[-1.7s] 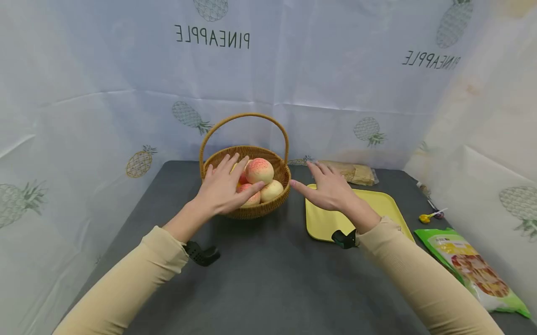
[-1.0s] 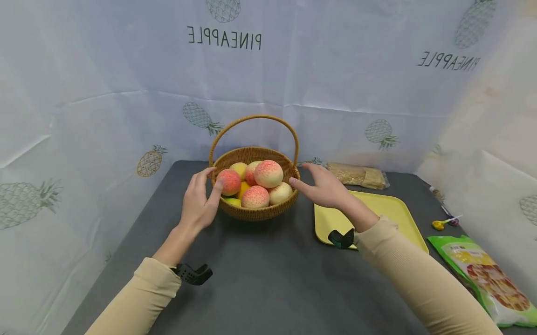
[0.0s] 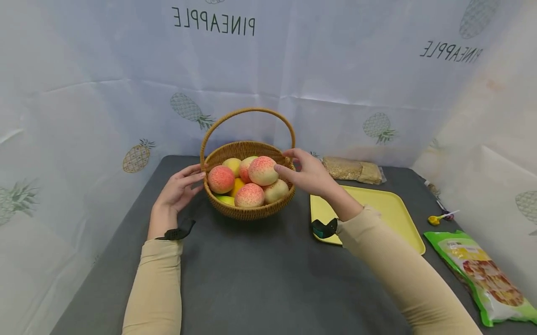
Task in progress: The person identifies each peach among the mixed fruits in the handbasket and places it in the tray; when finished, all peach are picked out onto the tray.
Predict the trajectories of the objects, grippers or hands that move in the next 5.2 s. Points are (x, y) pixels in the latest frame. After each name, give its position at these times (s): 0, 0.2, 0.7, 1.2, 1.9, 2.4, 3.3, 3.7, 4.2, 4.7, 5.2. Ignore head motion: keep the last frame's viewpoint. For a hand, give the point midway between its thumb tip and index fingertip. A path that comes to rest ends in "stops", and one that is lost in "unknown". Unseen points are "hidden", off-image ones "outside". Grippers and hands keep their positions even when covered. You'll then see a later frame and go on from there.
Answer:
pink and cream peach: (263, 170) (263, 170) (261, 171) (261, 171) (277, 169) (298, 174) (326, 182) (328, 185) (325, 191) stops
right hand: (278, 160) (272, 160) (258, 166) (257, 167) (272, 168) (297, 172) (327, 178) (329, 182) stops

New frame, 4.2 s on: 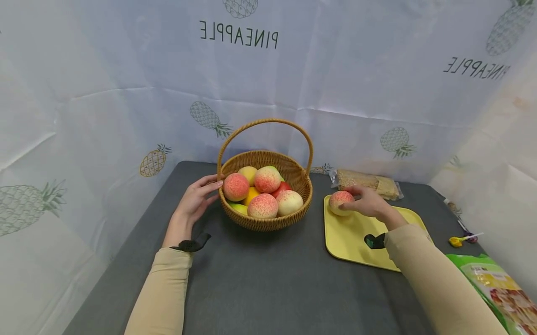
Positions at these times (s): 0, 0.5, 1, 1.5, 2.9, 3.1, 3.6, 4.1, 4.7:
right hand: (343, 199) (343, 201) (343, 199) (338, 187) (296, 175) (293, 174) (282, 173) (274, 176) (264, 180)

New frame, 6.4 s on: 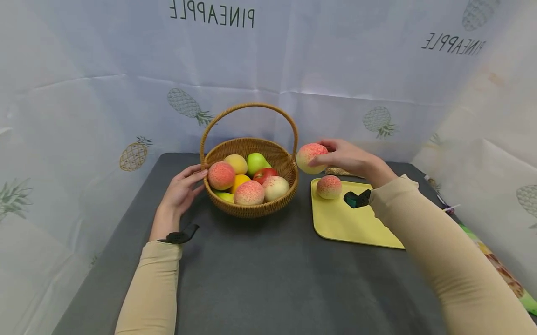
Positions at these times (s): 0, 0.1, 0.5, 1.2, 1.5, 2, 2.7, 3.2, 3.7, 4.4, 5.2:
pink and cream peach: (311, 158) (317, 159) (338, 165) (361, 176) (361, 185) (362, 188) (363, 190) (359, 190) stops
right hand: (311, 159) (316, 158) (336, 162) (362, 172) (362, 181) (363, 185) (363, 190) (362, 172) (332, 165) (293, 166) (265, 174)

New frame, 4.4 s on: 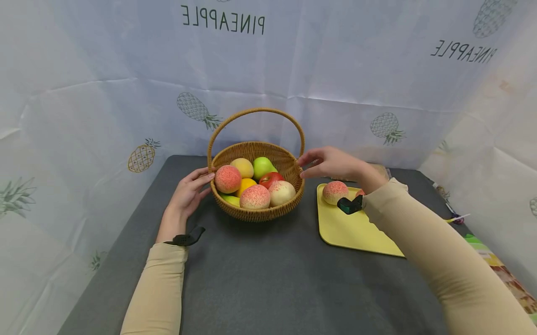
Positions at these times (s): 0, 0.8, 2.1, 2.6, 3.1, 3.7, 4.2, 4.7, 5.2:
pink and cream peach: (282, 193) (282, 193) (279, 193) (276, 186) (279, 179) (301, 170) (322, 173) (347, 180) (369, 185)
right hand: (300, 170) (272, 178) (275, 198) (274, 187) (278, 177) (302, 171) (326, 173) (351, 178) (372, 183)

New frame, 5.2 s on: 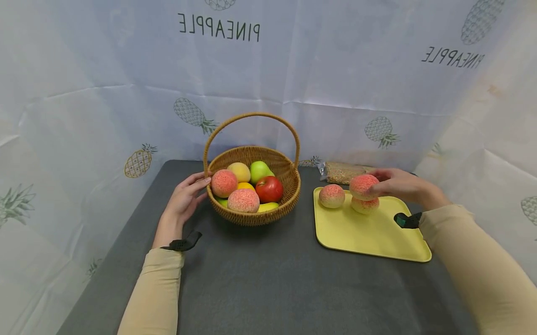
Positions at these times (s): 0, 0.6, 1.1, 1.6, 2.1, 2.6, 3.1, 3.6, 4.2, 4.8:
pink and cream peach: (364, 187) (391, 192) (398, 197) (396, 202) (395, 201) (392, 201) stops
right hand: (367, 185) (392, 191) (397, 196) (395, 202) (399, 202) (402, 201) (399, 199) (401, 189) (377, 175) (342, 171)

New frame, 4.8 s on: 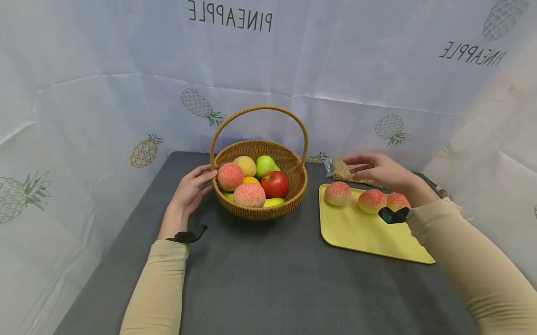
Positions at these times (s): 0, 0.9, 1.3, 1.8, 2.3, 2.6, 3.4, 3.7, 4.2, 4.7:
pink and cream peach: (249, 195) (249, 195) (249, 195) (249, 195) (249, 195) (249, 195) (248, 196) (248, 192) (262, 183) (289, 181)
right hand: (350, 169) (305, 172) (293, 176) (275, 184) (258, 193) (254, 189) (247, 196) (248, 191) (261, 181) (289, 178)

